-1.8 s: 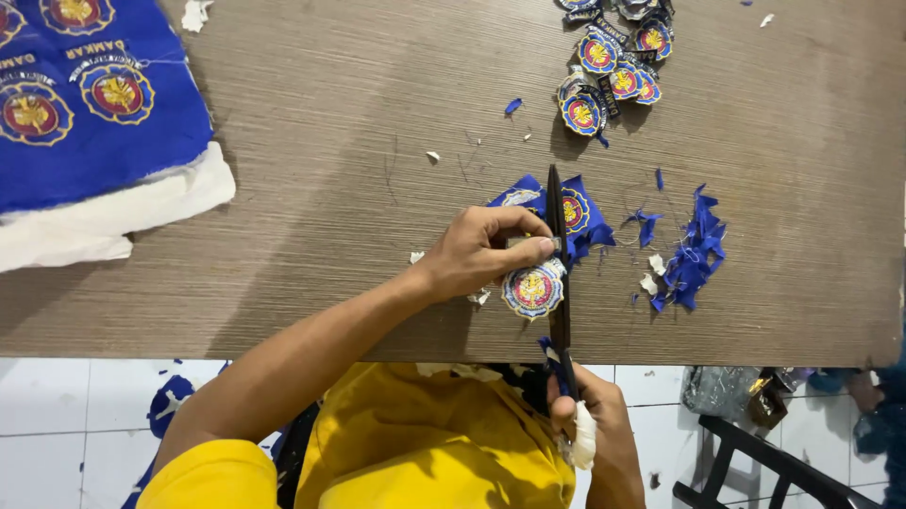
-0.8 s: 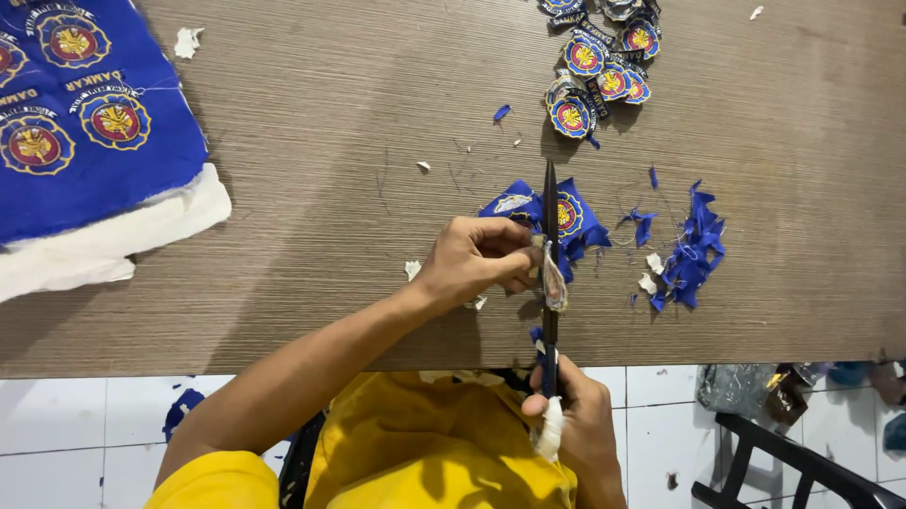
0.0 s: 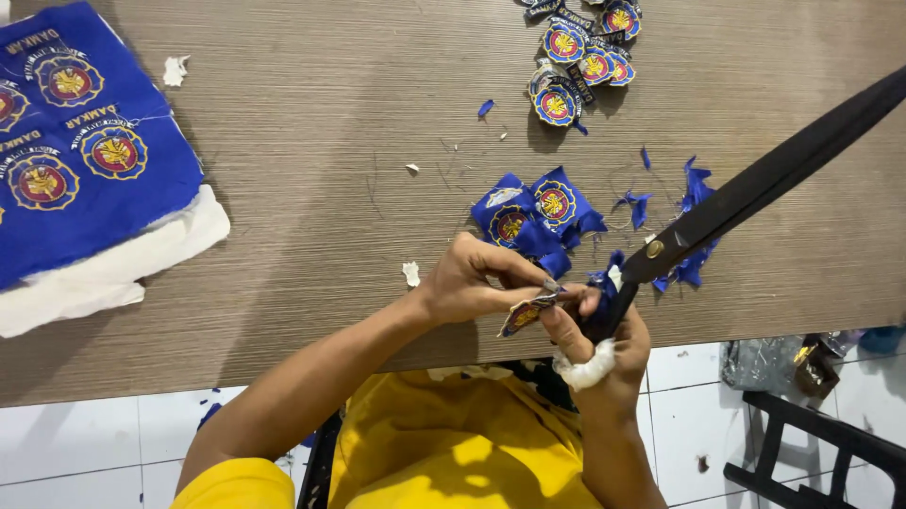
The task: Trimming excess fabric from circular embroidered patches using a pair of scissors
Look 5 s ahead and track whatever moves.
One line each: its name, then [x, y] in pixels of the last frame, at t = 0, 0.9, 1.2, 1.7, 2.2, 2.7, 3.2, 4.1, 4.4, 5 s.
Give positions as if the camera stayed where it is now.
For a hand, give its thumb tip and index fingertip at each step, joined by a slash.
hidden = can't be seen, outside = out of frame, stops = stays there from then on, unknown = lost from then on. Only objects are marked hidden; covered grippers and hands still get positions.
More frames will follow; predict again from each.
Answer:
large black scissors: [679, 238] [667, 232] [602, 269] [562, 316] [560, 317] [559, 309] [593, 310] [572, 337] [572, 332] [572, 341]
round embroidered DAMKAR patch: [525, 312] [528, 298] [520, 278] [517, 278] [514, 278] [513, 277] [527, 264] [524, 271] [523, 273] [517, 275]
left hand: [543, 296]/[551, 285] [549, 288]/[554, 270] [542, 266]/[534, 269] [539, 263]/[535, 267] [537, 258]/[531, 265] [538, 260]/[510, 271] [539, 258]/[539, 190] [539, 259]/[527, 209] [535, 259]/[525, 208] [533, 266]/[524, 210]
right hand: [551, 316]/[583, 315] [559, 297]/[576, 301] [598, 328]/[577, 350] [602, 425]/[566, 399] [565, 405]/[566, 398] [564, 401]/[572, 403] [577, 397]/[580, 393] [585, 422]/[574, 422] [591, 420]/[577, 421] [602, 438]/[582, 430]

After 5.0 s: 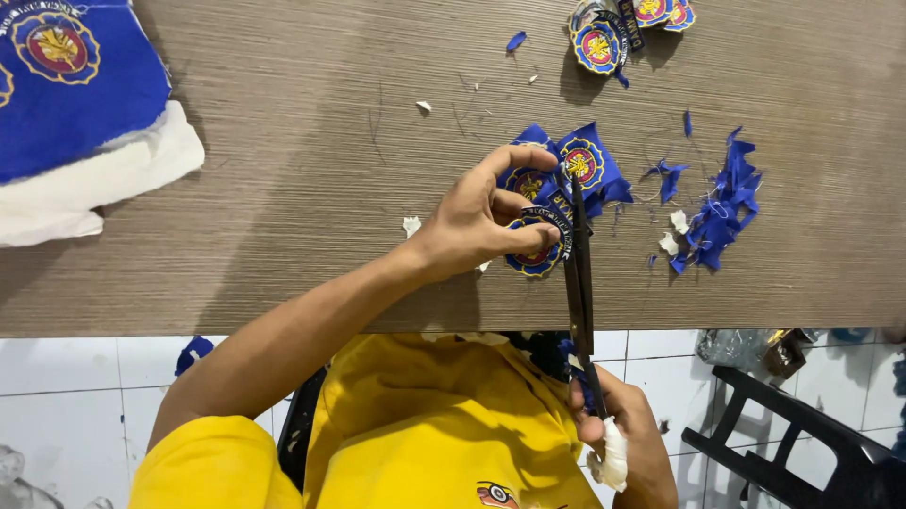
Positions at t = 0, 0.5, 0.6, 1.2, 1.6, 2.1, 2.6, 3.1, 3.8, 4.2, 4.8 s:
large black scissors: [582, 320] [579, 317] [578, 324] [664, 261] [716, 218] [731, 234] [779, 252] [666, 262] [626, 314] [620, 312] [620, 306]
round embroidered DAMKAR patch: [535, 245] [535, 243] [538, 238] [550, 256] [555, 275] [558, 285] [586, 274] [552, 238] [528, 228] [524, 241] [535, 242]
left hand: [555, 237]/[552, 170] [553, 235]/[556, 181] [555, 230]/[552, 202] [560, 245]/[557, 218] [568, 224]/[566, 223] [576, 224]/[586, 227] [481, 195]/[472, 126] [542, 255]/[529, 243] [534, 230]/[525, 228] [527, 249]/[524, 244] [520, 255]/[527, 246]
right hand: [605, 427]/[579, 410] [567, 402]/[572, 411] [606, 437]/[552, 405] [591, 329]/[593, 329] [584, 275]/[604, 284] [588, 282]/[607, 296] [618, 283]/[636, 290] [599, 354]/[609, 341] [591, 371]/[661, 402] [598, 364]/[670, 405] [620, 355]/[655, 395]

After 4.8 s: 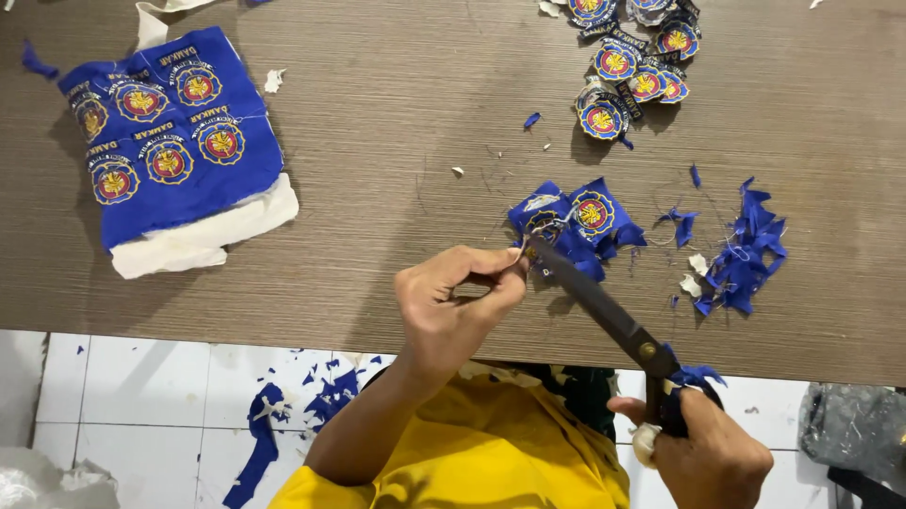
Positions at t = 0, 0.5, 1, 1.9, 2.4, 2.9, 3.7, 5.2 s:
large black scissors: [634, 339] [622, 362] [655, 353] [676, 347] [672, 337] [682, 325] [707, 348] [699, 378]
round embroidered DAMKAR patch: [521, 257] [531, 245] [515, 264] [520, 261] [539, 276] [534, 273] [539, 259] [539, 283]
left hand: [511, 268]/[514, 260] [516, 250]/[521, 224] [503, 246]/[521, 226] [492, 259]/[488, 248] [533, 289]/[537, 249] [526, 281]/[527, 253] [513, 272]/[521, 229] [509, 293]/[517, 230]
right hand: [638, 388]/[675, 430] [634, 457]/[643, 455] [679, 412]/[684, 423] [681, 430]/[682, 389] [695, 416]/[674, 382] [712, 435]/[688, 399] [724, 450]/[687, 411] [690, 405]/[792, 469]

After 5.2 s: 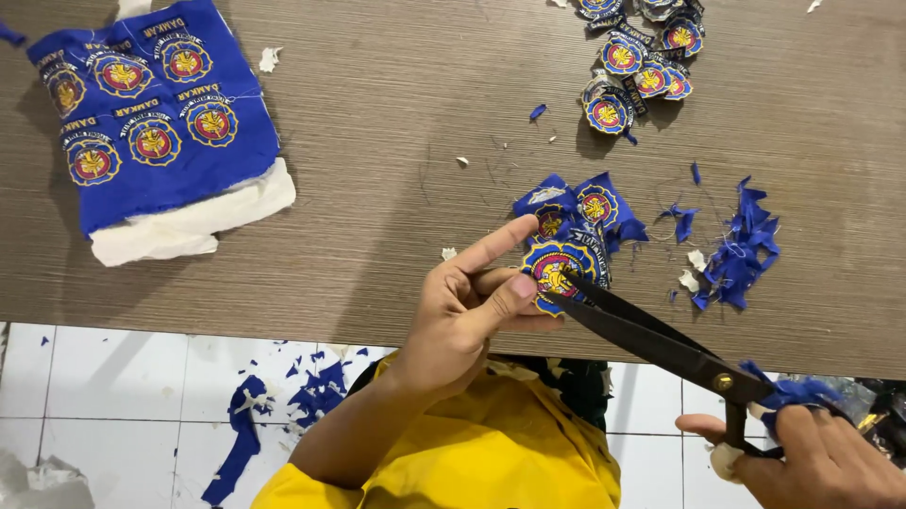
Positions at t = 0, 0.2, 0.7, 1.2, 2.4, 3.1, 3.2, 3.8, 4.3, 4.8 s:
large black scissors: [704, 370] [703, 377] [790, 370] [709, 372] [798, 354] [695, 349] [702, 356] [705, 361] [732, 352] [702, 349]
round embroidered DAMKAR patch: [558, 276] [557, 282] [529, 287] [530, 298] [524, 290] [554, 290] [556, 296] [570, 313] [525, 281] [540, 285]
left hand: [530, 285]/[534, 221] [526, 289]/[532, 224] [546, 308]/[548, 262] [552, 308]/[556, 291] [528, 304]/[544, 290] [551, 295]/[569, 284] [549, 295]/[567, 295] [562, 318]/[578, 309] [538, 300]/[526, 258] [558, 307]/[562, 255]
right hand: [694, 397]/[793, 458] [700, 407]/[783, 456] [778, 410]/[786, 418] [692, 419]/[750, 439] [760, 436]/[726, 422] [735, 441]/[737, 415] [734, 423]/[716, 391] [740, 431]/[685, 403] [743, 445]/[719, 374] [732, 440]/[692, 394]

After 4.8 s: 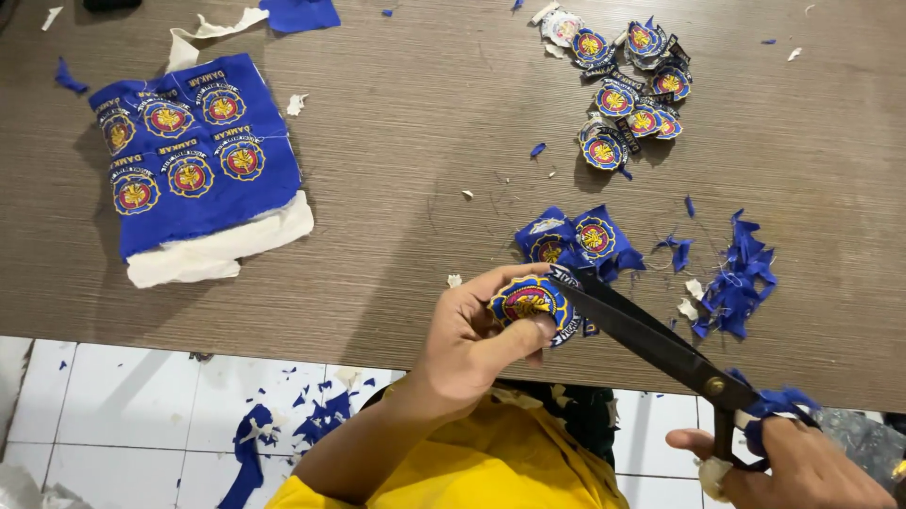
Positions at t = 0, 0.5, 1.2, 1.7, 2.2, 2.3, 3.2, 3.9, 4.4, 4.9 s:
large black scissors: [699, 375] [743, 341] [717, 335] [645, 370] [631, 361] [631, 361] [634, 363] [636, 367] [642, 348] [754, 359]
round embroidered DAMKAR patch: [534, 305] [538, 291] [529, 305] [532, 305] [512, 326] [512, 325] [522, 321] [525, 321] [527, 306] [561, 239]
left hand: [549, 326]/[554, 278] [552, 315]/[556, 260] [555, 312]/[522, 292] [552, 287]/[555, 280] [544, 293]/[551, 284] [544, 292]/[548, 287] [551, 287]/[555, 286] [554, 289]/[559, 280] [544, 270]/[547, 269] [581, 239]/[582, 226]
right hand: [732, 467]/[691, 421] [764, 443]/[742, 394] [677, 397]/[687, 400] [644, 466]/[656, 426] [628, 468]/[655, 413] [643, 475]/[655, 410] [622, 464]/[685, 451] [688, 486]/[657, 437] [677, 455]/[656, 414] [710, 411]/[708, 419]

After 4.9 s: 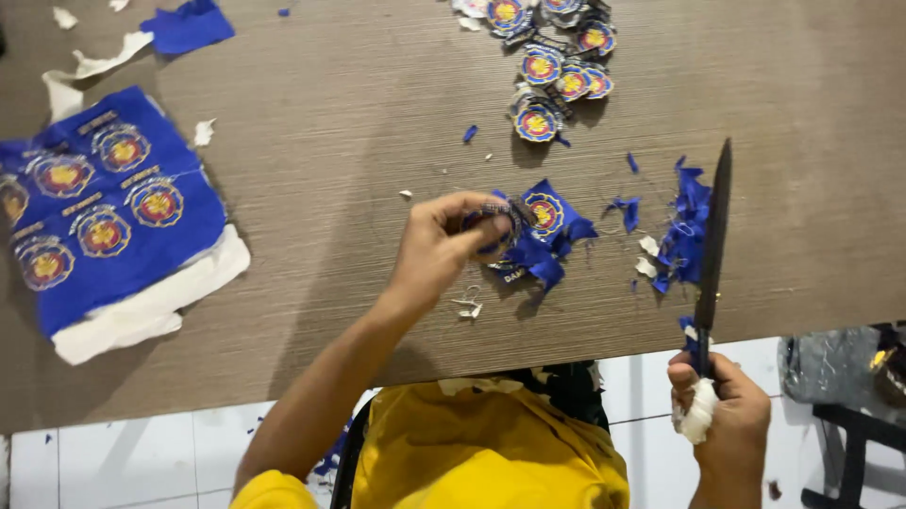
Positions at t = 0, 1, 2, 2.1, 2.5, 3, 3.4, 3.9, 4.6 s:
large black scissors: [706, 300] [648, 305] [639, 290] stops
round embroidered DAMKAR patch: [491, 226] [485, 101] stops
embroidered patch on blue fabric square: [544, 215] [528, 210] [454, 155] [446, 154] [431, 192] [488, 206] [494, 212] [499, 216] [491, 207]
left hand: [506, 225]/[505, 211] [520, 229]/[516, 194] [459, 161]/[464, 157] [451, 161]/[452, 147] [474, 181]/[441, 196] [507, 201]/[521, 171] [493, 188]/[510, 180] [522, 242]/[492, 152] [527, 234]/[521, 190]
right hand: [674, 361]/[675, 367] [624, 359]/[632, 368] [602, 349]/[645, 384] [602, 350]/[643, 383] [602, 354]/[652, 384] [600, 357]/[647, 386] [599, 357]/[649, 390] [596, 356]/[648, 389] [597, 355]/[641, 386]

